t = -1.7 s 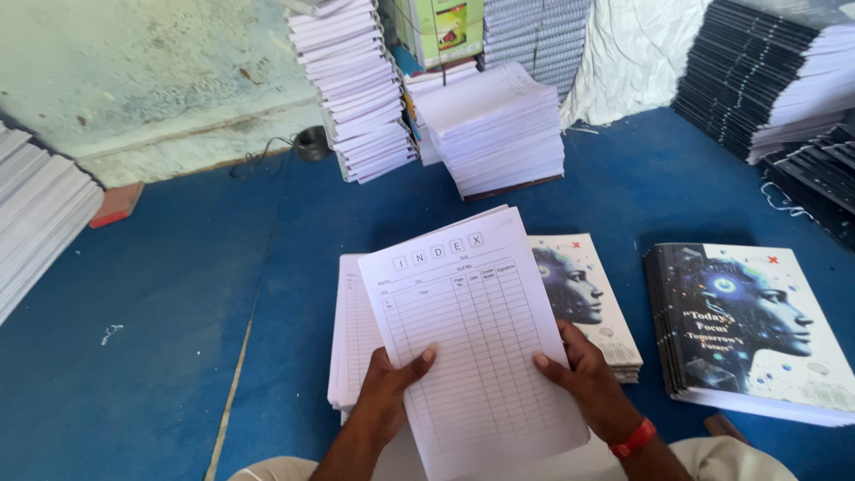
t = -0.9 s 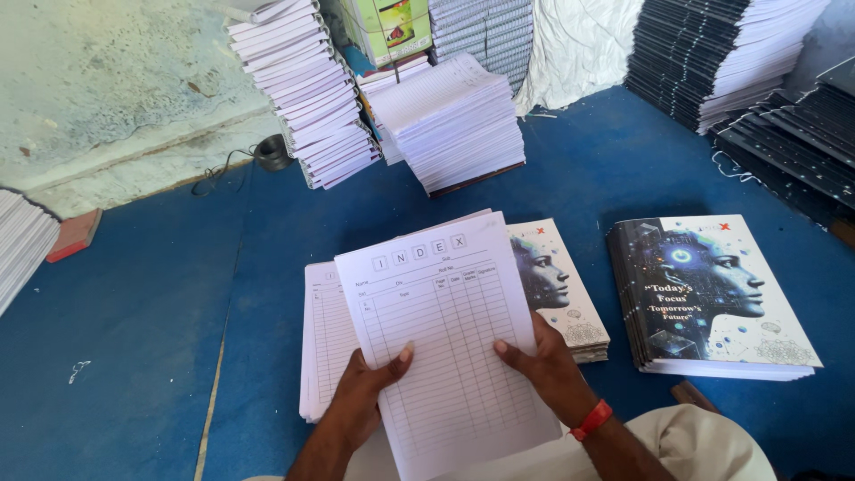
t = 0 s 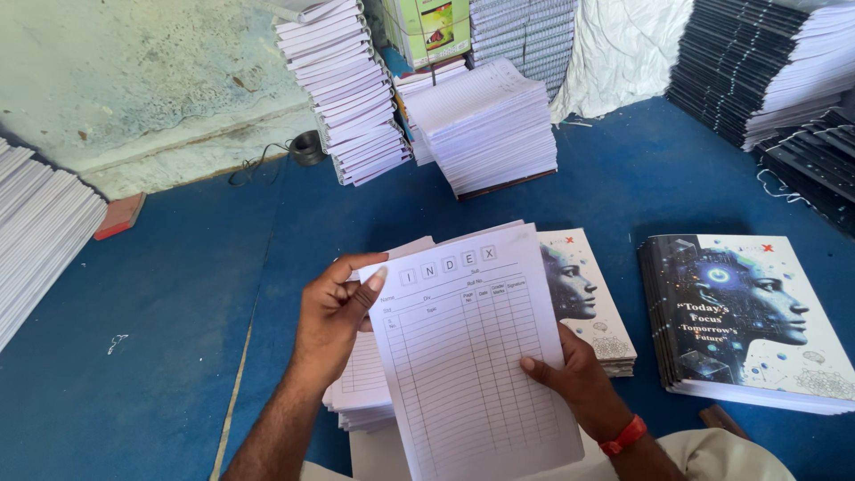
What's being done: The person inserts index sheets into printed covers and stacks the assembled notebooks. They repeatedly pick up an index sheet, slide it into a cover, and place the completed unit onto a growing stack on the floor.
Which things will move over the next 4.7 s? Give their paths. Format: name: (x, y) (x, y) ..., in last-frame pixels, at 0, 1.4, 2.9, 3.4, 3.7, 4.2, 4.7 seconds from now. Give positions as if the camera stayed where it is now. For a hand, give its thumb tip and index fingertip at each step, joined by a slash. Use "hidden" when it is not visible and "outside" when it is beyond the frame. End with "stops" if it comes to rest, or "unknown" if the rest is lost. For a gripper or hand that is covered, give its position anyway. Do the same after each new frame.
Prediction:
bundle of white index sheets: (473, 358) (473, 380) (511, 364) (660, 315) (674, 321) (713, 311) (707, 309)
printed notebook cover with face design: (574, 297) (574, 297) (574, 297) (574, 297) (574, 297) (589, 276) (602, 266)
left hand: (381, 277)/(390, 260) (398, 323)/(364, 278) (430, 279)/(401, 237) (472, 277)/(468, 261) (534, 323)/(520, 281) (580, 382)/(575, 333) (566, 326)/(565, 334)
right hand: (526, 359)/(527, 335) (525, 372)/(518, 358) (548, 357)/(543, 334) (689, 326)/(678, 294) (710, 331)/(695, 299) (737, 324)/(719, 293) (732, 323)/(717, 292)

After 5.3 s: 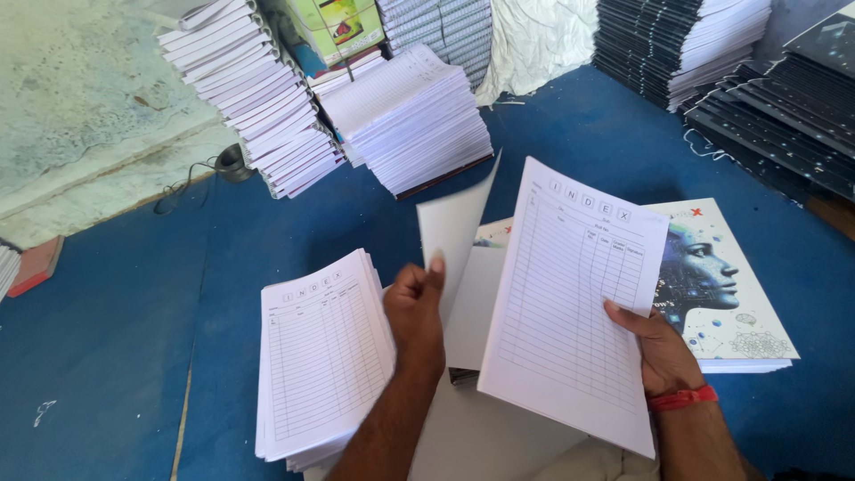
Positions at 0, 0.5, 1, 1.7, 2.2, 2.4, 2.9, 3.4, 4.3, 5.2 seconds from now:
bundle of white index sheets: (577, 302) (578, 373) (575, 182) (571, 236) (571, 240) (572, 239) (575, 241) (516, 223) hidden hidden
printed notebook cover with face design: (461, 261) (549, 260) (547, 336) (518, 342) (517, 343) (516, 344) (531, 351) (502, 354) (457, 349) (489, 311)
left hand: (440, 262)/(435, 299) (530, 357)/(517, 359) (439, 295)/(428, 279) (387, 301)/(397, 279) (384, 304)/(397, 280) (382, 305)/(397, 280) (397, 308)/(406, 281) (431, 330)/(434, 326) (418, 318)/(424, 319) (373, 323)/(377, 309)
right hand: (607, 308)/(594, 286) (599, 306)/(585, 287) (581, 326)/(580, 298) (582, 365)/(576, 335) (583, 361)/(579, 334) (583, 360)/(579, 331) (577, 352)/(576, 326) (573, 352)/(573, 328) (538, 318)/(534, 301) (572, 293)/(574, 291)

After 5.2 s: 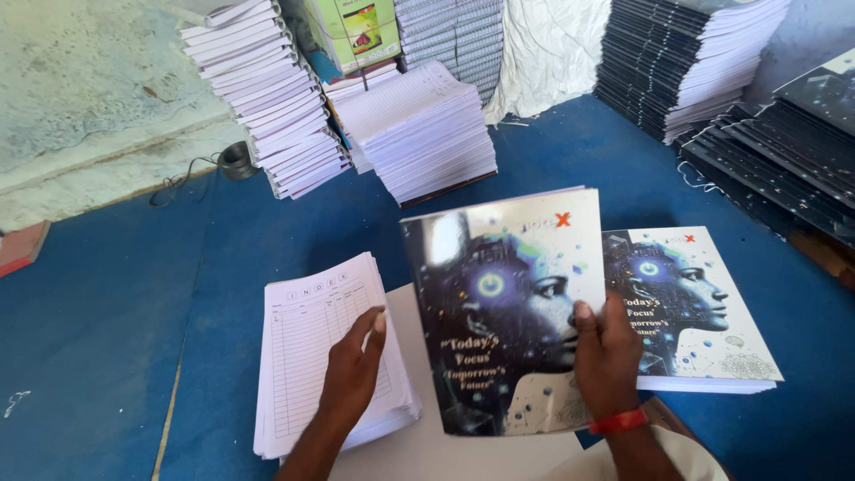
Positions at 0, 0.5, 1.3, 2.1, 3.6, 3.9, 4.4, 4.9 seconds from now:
printed notebook cover with face design: (508, 314) (626, 285) (673, 301) (670, 303) (683, 299) stops
left hand: (384, 324)/(384, 312) (389, 366)/(372, 326) (387, 374)/(373, 336) (386, 374)/(372, 337) (390, 370)/(373, 331) (314, 352)/(316, 335) (265, 351)/(255, 357) (302, 351)/(262, 345)
right hand: (580, 304)/(581, 302) (681, 265)/(694, 269) (723, 277)/(724, 283) (714, 276)/(737, 281) (630, 291)/(657, 254) (526, 338)/(551, 293) (524, 351)/(536, 316) (519, 352)/(530, 317)

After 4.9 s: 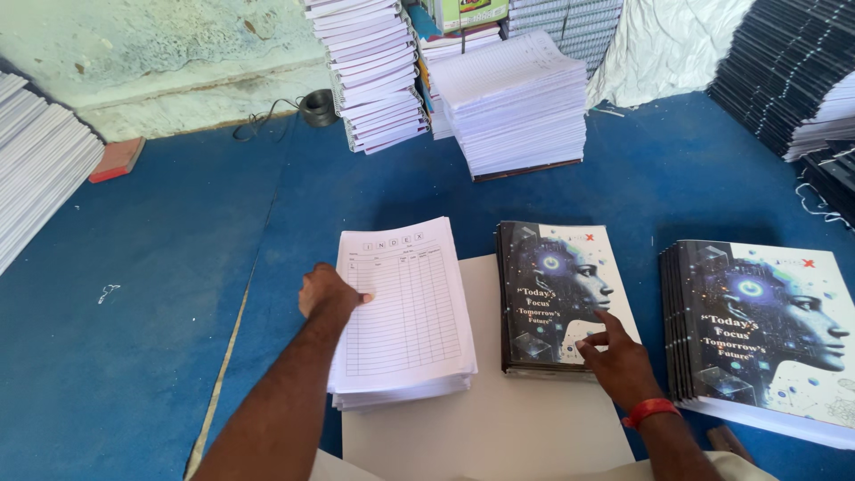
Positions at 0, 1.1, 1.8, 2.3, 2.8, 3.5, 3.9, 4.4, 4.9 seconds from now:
bundle of white index sheets: (401, 305) (504, 313) (554, 316) (554, 318) (562, 321) (574, 309) (573, 322) (720, 306) (804, 314)
left hand: (369, 296)/(333, 282) (465, 300)/(466, 277) (487, 219)/(496, 188) (485, 217)/(494, 192) (498, 221)/(501, 182) (518, 240)/(517, 183) (509, 224)/(509, 192) (528, 272)/(525, 259) (588, 378)/(586, 340)
right hand: (582, 344)/(600, 311) (558, 329)/(553, 304) (588, 341)/(576, 326) (594, 337)/(579, 322) (601, 337)/(586, 324) (610, 336)/(596, 322) (620, 333)/(600, 317) (752, 320)/(737, 291) (818, 332)/(792, 290)

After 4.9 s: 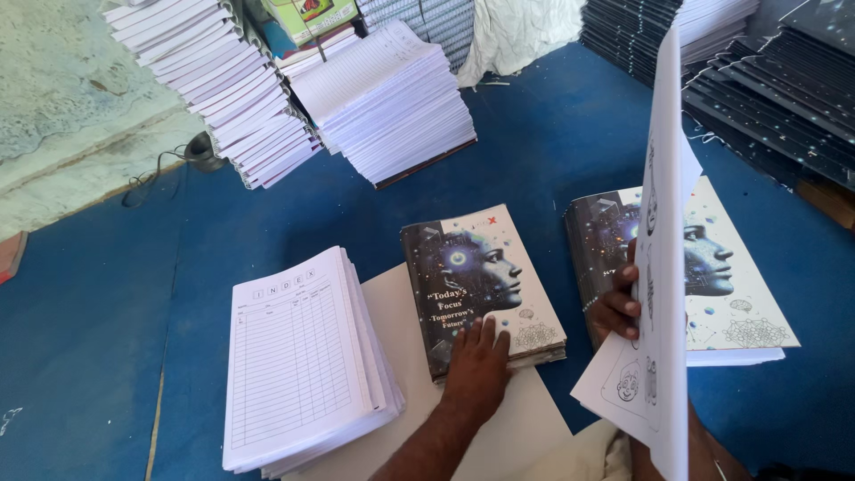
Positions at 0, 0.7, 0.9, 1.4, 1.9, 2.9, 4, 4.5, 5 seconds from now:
bundle of white index sheets: (661, 267) (684, 268) (668, 268) (587, 252) (544, 287) (545, 195) (536, 231) (523, 230) (523, 205)
printed notebook cover with face design: (481, 285) (475, 281) (469, 284) (440, 278) (535, 179) (501, 337) (487, 322) (488, 323) (476, 328)
left hand: (513, 371)/(504, 334) (480, 320)/(488, 318) (486, 315)/(470, 325) (400, 236)/(405, 252) (466, 287)/(453, 290) (395, 268)/(409, 250) (365, 294)/(381, 265) (372, 299)/(385, 268) (384, 292)/(403, 295)
right hand: (670, 285)/(642, 248) (696, 276)/(658, 243) (681, 281)/(652, 241) (609, 272)/(580, 255) (579, 275)/(564, 256) (564, 321)/(554, 276) (572, 319)/(551, 299) (556, 340)/(541, 317) (571, 317)/(549, 309)

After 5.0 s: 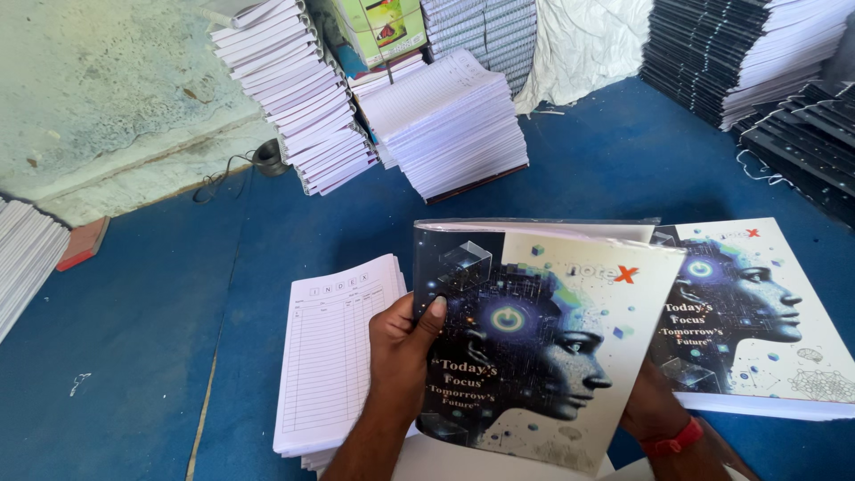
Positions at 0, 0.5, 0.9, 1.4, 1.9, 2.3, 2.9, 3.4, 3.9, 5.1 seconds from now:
bundle of white index sheets: (574, 231) (539, 220) (524, 215) hidden hidden hidden hidden hidden hidden hidden
printed notebook cover with face design: (534, 345) (513, 335) (506, 328) (509, 336) (499, 344) (496, 341) (422, 365) (410, 368) (386, 358) (396, 348)
left hand: (443, 303)/(458, 308) (435, 302)/(450, 297) (432, 300)/(446, 297) (395, 256)/(405, 246) (399, 269)/(394, 256) (395, 297)/(399, 299) (364, 387)/(374, 386) (354, 390)/(364, 396) (342, 417)/(356, 414) (358, 409)/(367, 411)
right hand: (614, 349)/(591, 338) (647, 319)/(614, 289) (571, 337)/(561, 325) (571, 338)/(559, 325) (565, 340)/(550, 331) (570, 338)/(552, 324) (464, 347)/(469, 334) (455, 351)/(477, 335) (434, 368)/(445, 348) (461, 378)/(467, 350)

